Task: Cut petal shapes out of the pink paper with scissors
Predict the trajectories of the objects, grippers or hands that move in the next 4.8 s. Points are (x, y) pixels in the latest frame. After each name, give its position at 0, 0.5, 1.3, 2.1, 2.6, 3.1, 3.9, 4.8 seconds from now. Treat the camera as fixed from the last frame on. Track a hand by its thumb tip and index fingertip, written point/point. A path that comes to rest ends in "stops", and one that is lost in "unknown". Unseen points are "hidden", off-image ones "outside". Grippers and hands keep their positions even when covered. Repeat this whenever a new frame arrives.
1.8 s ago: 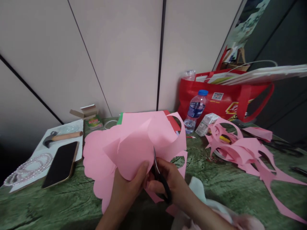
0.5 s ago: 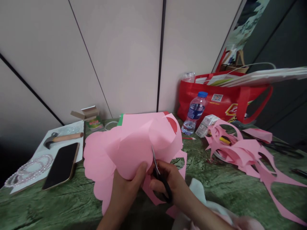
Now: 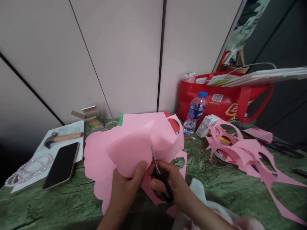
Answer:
pink paper sheet with cut-out holes: (161, 142) (161, 142) (162, 143) (162, 146) (162, 146) (162, 147) (163, 152) (163, 153)
left hand: (145, 161)/(143, 165) (144, 161)/(139, 180) (145, 163)/(143, 173) (145, 163)/(139, 182) (143, 162)/(138, 185) (141, 162)/(138, 183) (148, 163)/(143, 163) (147, 163)/(143, 169)

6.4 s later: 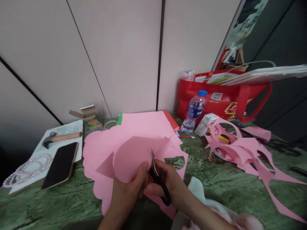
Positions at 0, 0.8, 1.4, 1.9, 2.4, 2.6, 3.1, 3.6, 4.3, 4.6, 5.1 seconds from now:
pink paper sheet with cut-out holes: (160, 153) (160, 152) (158, 151) (157, 152) (158, 153) (158, 152) (157, 153) (158, 157) (155, 160) stops
left hand: (147, 163)/(143, 189) (147, 163)/(144, 189) (147, 162)/(146, 190) (145, 163)/(144, 191) (145, 162)/(145, 189) (144, 162)/(144, 189) (145, 161)/(143, 189) (148, 163)/(146, 169) (146, 163)/(142, 190) stops

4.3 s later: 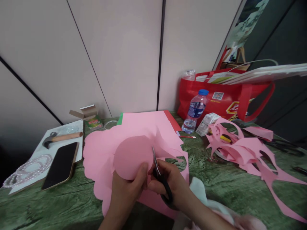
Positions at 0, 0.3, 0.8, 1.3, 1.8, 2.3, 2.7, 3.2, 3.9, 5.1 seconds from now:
left hand: (146, 163)/(142, 191) (147, 163)/(143, 190) (146, 162)/(143, 189) (144, 160)/(142, 191) (149, 163)/(145, 182) (149, 163)/(142, 182) (148, 163)/(141, 187) (146, 163)/(142, 188) stops

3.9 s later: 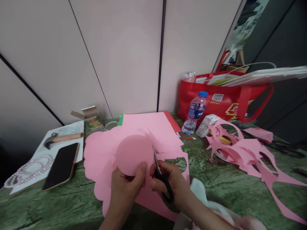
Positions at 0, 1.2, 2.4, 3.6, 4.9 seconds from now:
left hand: (146, 162)/(142, 189) (149, 164)/(145, 190) (147, 163)/(143, 187) (143, 160)/(141, 182) (146, 162)/(141, 183)
right hand: (147, 185)/(152, 178) (146, 185)/(153, 176) (149, 182)/(152, 174) (149, 181)/(152, 176) (148, 178)/(152, 173)

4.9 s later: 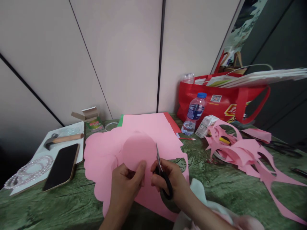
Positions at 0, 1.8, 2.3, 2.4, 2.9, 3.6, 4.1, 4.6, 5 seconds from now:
black-handled scissors: (161, 171) (168, 159) (176, 152) (177, 150) (181, 148) (181, 156) (175, 158) (180, 151) (172, 162)
pink paper sheet with cut-out holes: (150, 167) (150, 167) (150, 167) (150, 167) (154, 168) (150, 168) (151, 168) (153, 165) (140, 145)
right hand: (148, 178)/(152, 173) (157, 156)/(160, 153) (166, 147)/(168, 146) (166, 148)/(168, 146) (174, 147)/(175, 144) (169, 156)/(172, 153) (164, 156)/(167, 154) (170, 148)/(173, 146) (159, 162)/(163, 161)

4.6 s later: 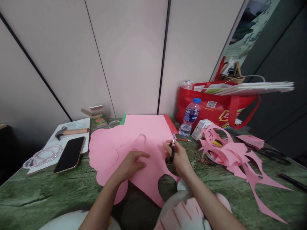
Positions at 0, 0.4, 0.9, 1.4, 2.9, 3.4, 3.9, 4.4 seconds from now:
black-handled scissors: (173, 147) (164, 154) (173, 148) (177, 148) (157, 165) (157, 163) stops
pink paper sheet with cut-out holes: (150, 161) (139, 141) (149, 138) (142, 141) (135, 144) (134, 142) (135, 141) (137, 143)
left hand: (144, 165)/(150, 156) (129, 141)/(119, 133) (136, 140)/(136, 138) (124, 136)/(129, 143) (146, 150)/(144, 155) (145, 149)/(144, 153) (142, 147)/(142, 151) (147, 151)/(146, 150)
right hand: (164, 144)/(167, 143) (153, 153)/(157, 154) (162, 146)/(169, 147) (166, 145)/(173, 145) (145, 175)/(148, 165) (148, 175)/(149, 163) (146, 176)/(145, 163) (144, 172)/(148, 163)

